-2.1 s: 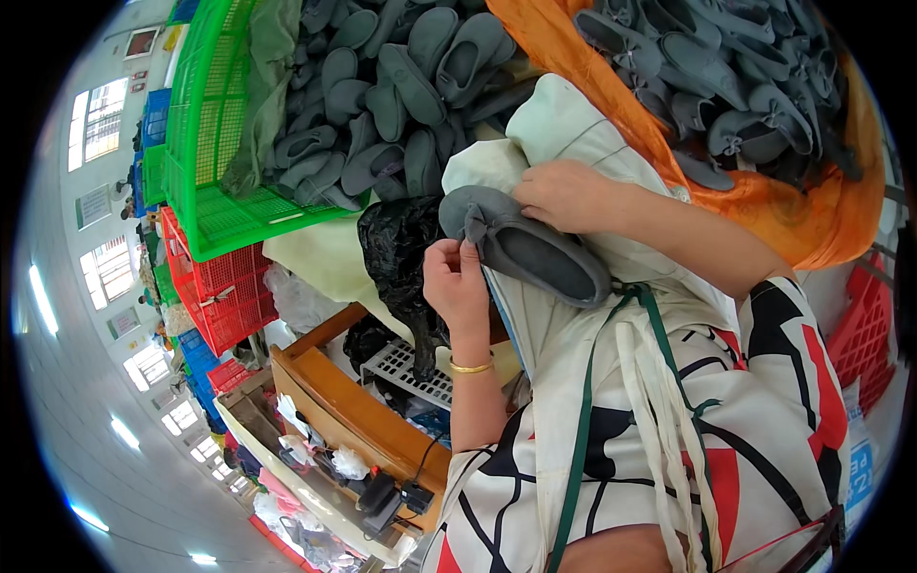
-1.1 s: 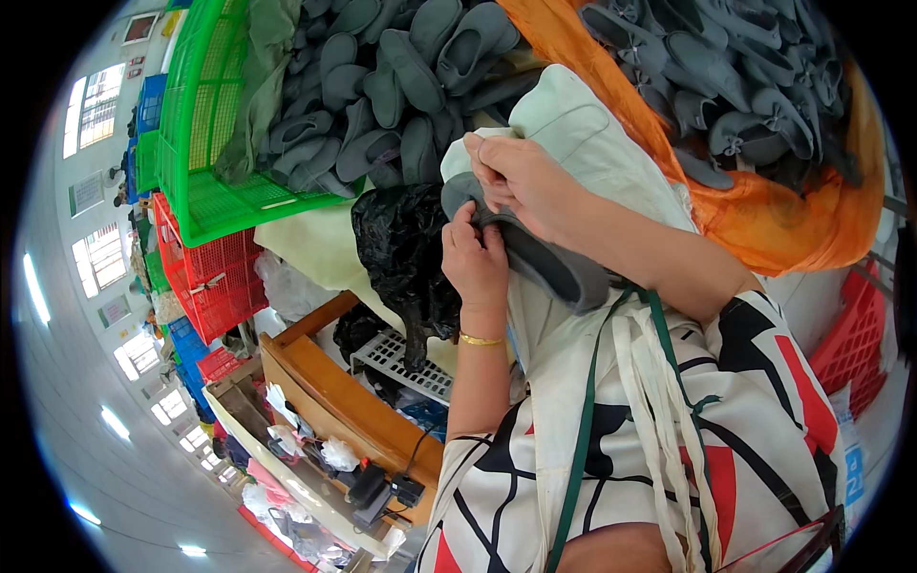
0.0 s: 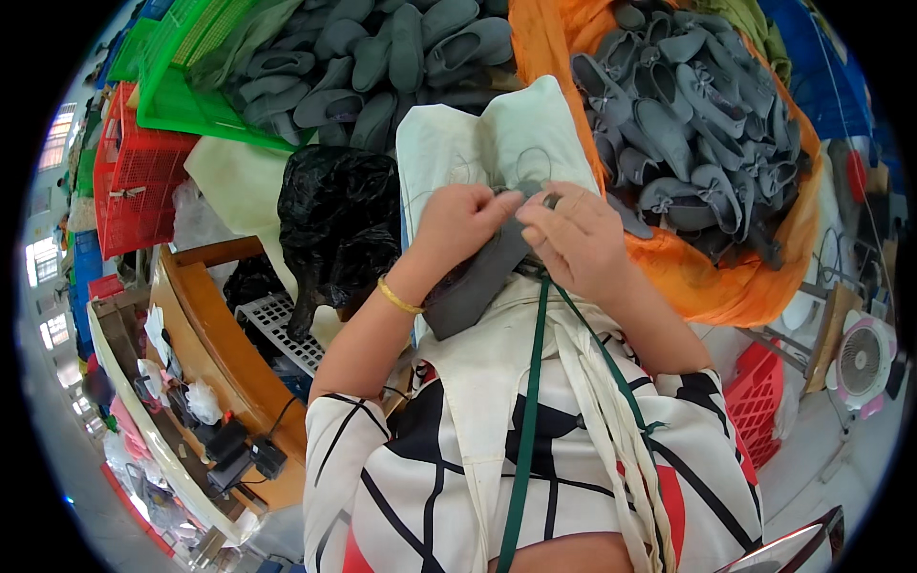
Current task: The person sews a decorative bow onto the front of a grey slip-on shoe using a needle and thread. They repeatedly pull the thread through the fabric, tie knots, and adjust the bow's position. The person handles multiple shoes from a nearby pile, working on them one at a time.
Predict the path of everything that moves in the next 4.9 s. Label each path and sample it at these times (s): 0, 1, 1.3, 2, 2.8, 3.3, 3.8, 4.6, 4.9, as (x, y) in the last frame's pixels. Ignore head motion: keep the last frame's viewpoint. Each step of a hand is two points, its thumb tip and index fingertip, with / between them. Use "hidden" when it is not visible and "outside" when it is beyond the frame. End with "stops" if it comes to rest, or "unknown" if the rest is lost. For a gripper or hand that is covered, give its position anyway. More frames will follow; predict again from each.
sewing needle with thread: (521, 206) (489, 205) (487, 207) (728, 157) (837, 232) (605, 185) (502, 224) (476, 206) (608, 120)
left hand: (503, 209)/(494, 213) (485, 219)/(480, 230) (478, 205)/(476, 214) (483, 215)/(478, 220) (489, 209)/(484, 202) (472, 198)/(469, 195) (499, 212)/(500, 225) (488, 210)/(492, 212) (484, 212)/(485, 216)
right hand: (526, 226)/(529, 208) (507, 207)/(504, 202) (507, 208)/(507, 205) (748, 151)/(747, 156) (835, 233)/(835, 235) (616, 193)/(612, 179) (513, 235)/(516, 229) (491, 210)/(489, 206) (619, 119)/(619, 120)

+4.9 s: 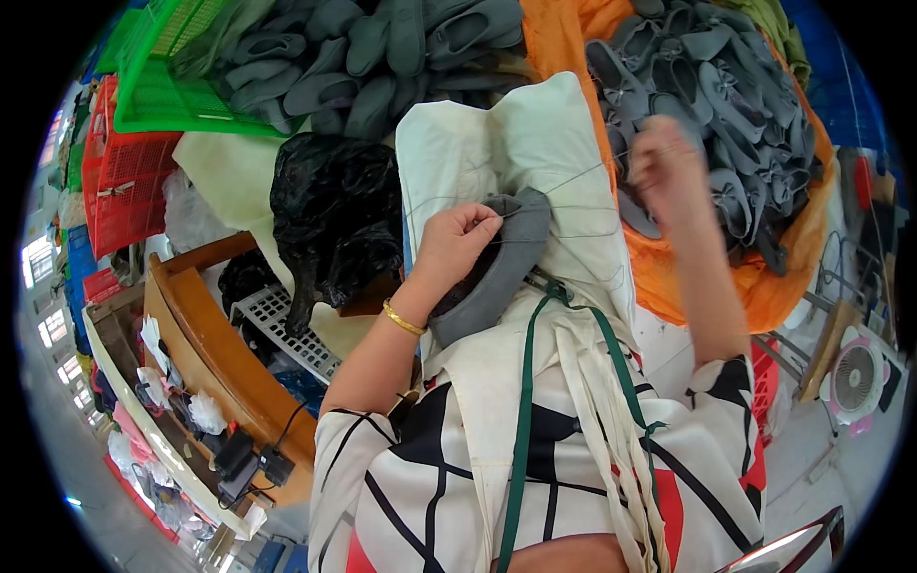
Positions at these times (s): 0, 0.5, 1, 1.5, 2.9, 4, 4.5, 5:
grey slip-on shoe: (493, 266) (495, 266) (494, 274) (495, 270) (493, 272) (496, 266) (508, 232) (514, 266)
sewing needle with thread: (639, 132) (841, 189) hidden (621, 163) hidden hidden (692, 204) hidden
small metal thread snips: (540, 281) (540, 281) (540, 281) (540, 281) (526, 215) (532, 263) stops
left hand: (496, 222)/(496, 224) (500, 221)/(497, 215) (504, 220)/(499, 223) (496, 210)/(492, 209) (495, 209)/(493, 214) (502, 239)/(498, 250) (511, 270)/(517, 256) (528, 284)/(532, 272)
right hand: (651, 133)/(651, 133) (851, 193)/(846, 192) unknown

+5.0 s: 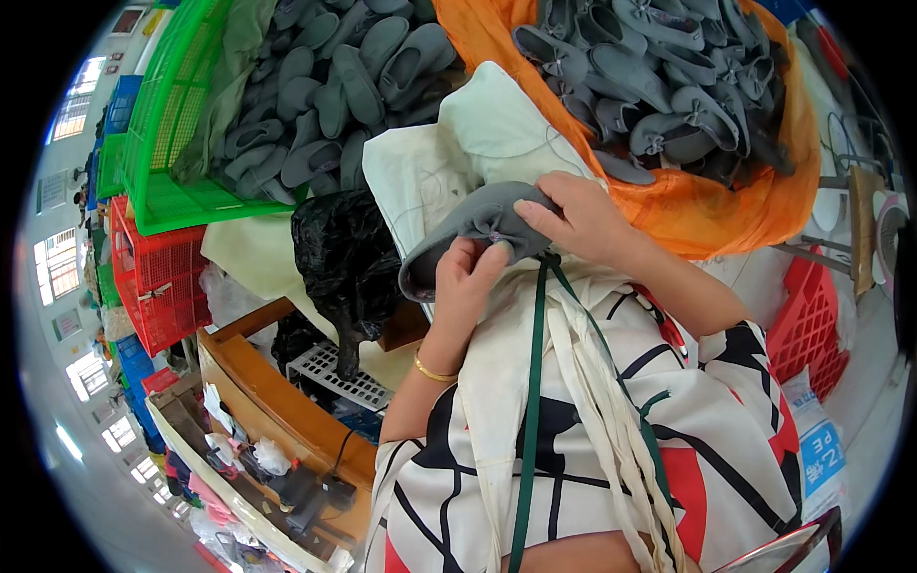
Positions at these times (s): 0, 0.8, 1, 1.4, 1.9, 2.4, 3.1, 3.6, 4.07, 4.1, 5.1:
grey slip-on shoe: (480, 238) (512, 180) (606, 83) hidden hidden hidden hidden hidden hidden hidden hidden
grey fabric bow: hidden hidden hidden (471, 225) (471, 225) (480, 225) (507, 238) (520, 261) (521, 266) (521, 266) (528, 280)
sewing needle with thread: hidden hidden hidden (626, 125) (537, 164) (502, 200) (498, 224) (495, 242) (492, 250) (492, 250) (495, 261)
left hand: (499, 250)/(501, 239) (475, 196)/(477, 195) (429, 167)/(409, 153) (415, 174)/(408, 174) (368, 198)/(359, 194) (453, 233)/(442, 221) (470, 243)/(463, 227) (473, 259)/(468, 242) (472, 267)/(469, 248) (472, 267)/(470, 249) (489, 277)/(483, 262)
right hand: (524, 210)/(551, 206) (572, 176)/(565, 185) (677, 127)/(658, 124) (633, 133)/(621, 137) (540, 176)/(539, 177) (509, 206)/(509, 202) (488, 231)/(480, 221) (509, 239)/(503, 238) (512, 249)/(497, 247) (512, 249)/(497, 247) (503, 262)/(500, 262)

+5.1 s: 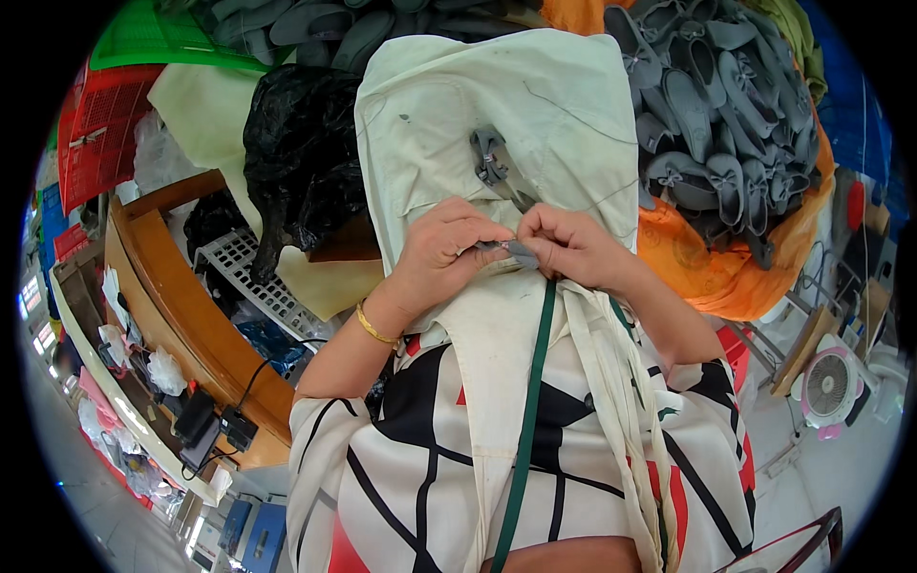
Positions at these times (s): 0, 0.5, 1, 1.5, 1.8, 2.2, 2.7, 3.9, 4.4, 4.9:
grey slip-on shoe: outside outside outside outside outside outside outside outside (430, 112) (430, 125)
grey fabric bow: (504, 251) (497, 252) (496, 251) (488, 229) (497, 204) (451, 141) (563, 178) (580, 139) (515, 131) (453, 173)
sewing needle with thread: (514, 239) (513, 251) (516, 247) (736, 274) (792, 286) (840, 298) hidden hidden hidden (489, 120)
left hand: (503, 256)/(508, 239) (511, 262)/(512, 247) (517, 261)/(520, 244) (510, 243)/(508, 228) (495, 216)/(498, 201) (436, 158)/(439, 146) (555, 162)/(550, 159) outside (458, 122)/(447, 103) (452, 110)/(455, 112)
right hand: (525, 246)/(518, 241) (520, 257)/(516, 228) (523, 243)/(512, 222) (516, 234)/(517, 224) (530, 240)/(531, 234) (849, 304)/(845, 308) (594, 170)/(591, 154) (598, 87)/(607, 76) (539, 94)/(530, 90) (501, 127)/(498, 127)

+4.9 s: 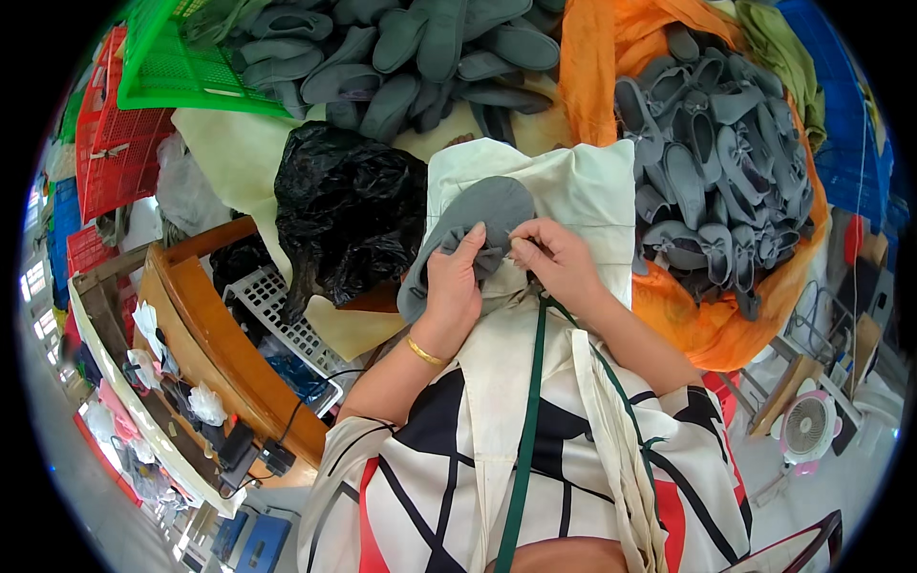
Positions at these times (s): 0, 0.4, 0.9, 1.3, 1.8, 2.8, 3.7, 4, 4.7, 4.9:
grey slip-on shoe: (461, 241) (461, 242) (460, 243) (462, 245) (463, 244) (447, 255) (538, 250) (543, 245) (529, 241) (528, 240)
grey fabric bow: (471, 249) (471, 248) (470, 249) (475, 255) (474, 253) (480, 256) (546, 253) (524, 291) (523, 277) (525, 276)
sewing needle with thread: (509, 238) (495, 231) (494, 232) (501, 236) (499, 237) (477, 187) hidden hidden (627, 266) (566, 289)
left hand: (479, 227)/(481, 225) (478, 228)/(480, 226) (481, 230)/(481, 223) (490, 237)/(487, 229) (481, 227)/(483, 227) (477, 240)/(484, 239) (556, 263)/(543, 259) (545, 265)/(541, 274) (521, 282)/(522, 280) (516, 279)/(523, 279)
right hand: (518, 246)/(515, 243) (509, 246)/(507, 245) (510, 248)/(508, 248) (508, 243)/(509, 244) (510, 246)/(508, 241) (478, 197)/(483, 201) (638, 262)/(635, 252) (577, 316)/(584, 310) (620, 279)/(619, 273) (578, 292)/(574, 290)

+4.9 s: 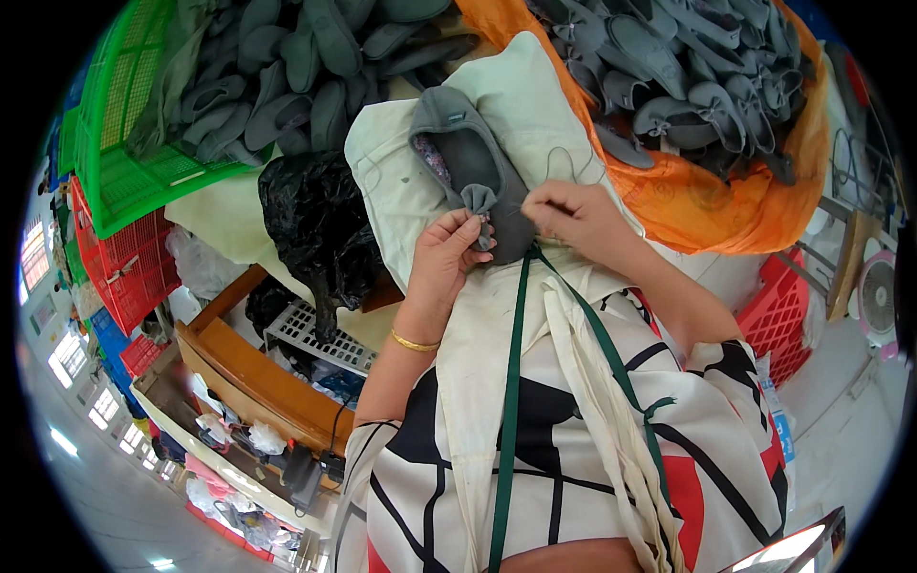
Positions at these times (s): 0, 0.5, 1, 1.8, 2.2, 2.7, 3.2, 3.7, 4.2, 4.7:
grey fabric bow: (480, 213) (481, 213) (480, 214) (493, 216) (506, 215) (508, 214) (506, 214) (502, 215) (492, 232) (474, 245)
sewing needle with thread: (523, 209) (491, 217) (490, 218) (499, 220) (510, 218) (513, 218) (512, 218) (496, 216) (484, 205) (476, 234)
left hand: (470, 219)/(480, 217) (468, 219)/(480, 218) (467, 219)/(479, 218) (482, 222)/(482, 212) (495, 220)/(493, 215) (498, 222)/(497, 214) (495, 221)/(494, 214) (500, 223)/(500, 222) (487, 233)/(486, 231) (490, 247)/(489, 239)
right hand: (537, 207)/(535, 207) (512, 224)/(504, 218) (511, 225)/(502, 218) (515, 224)/(508, 224) (513, 222)/(519, 228) (516, 223)/(513, 220) (519, 223)/(512, 225) (498, 219)/(494, 202) (490, 202)/(491, 197) (484, 240)/(490, 233)

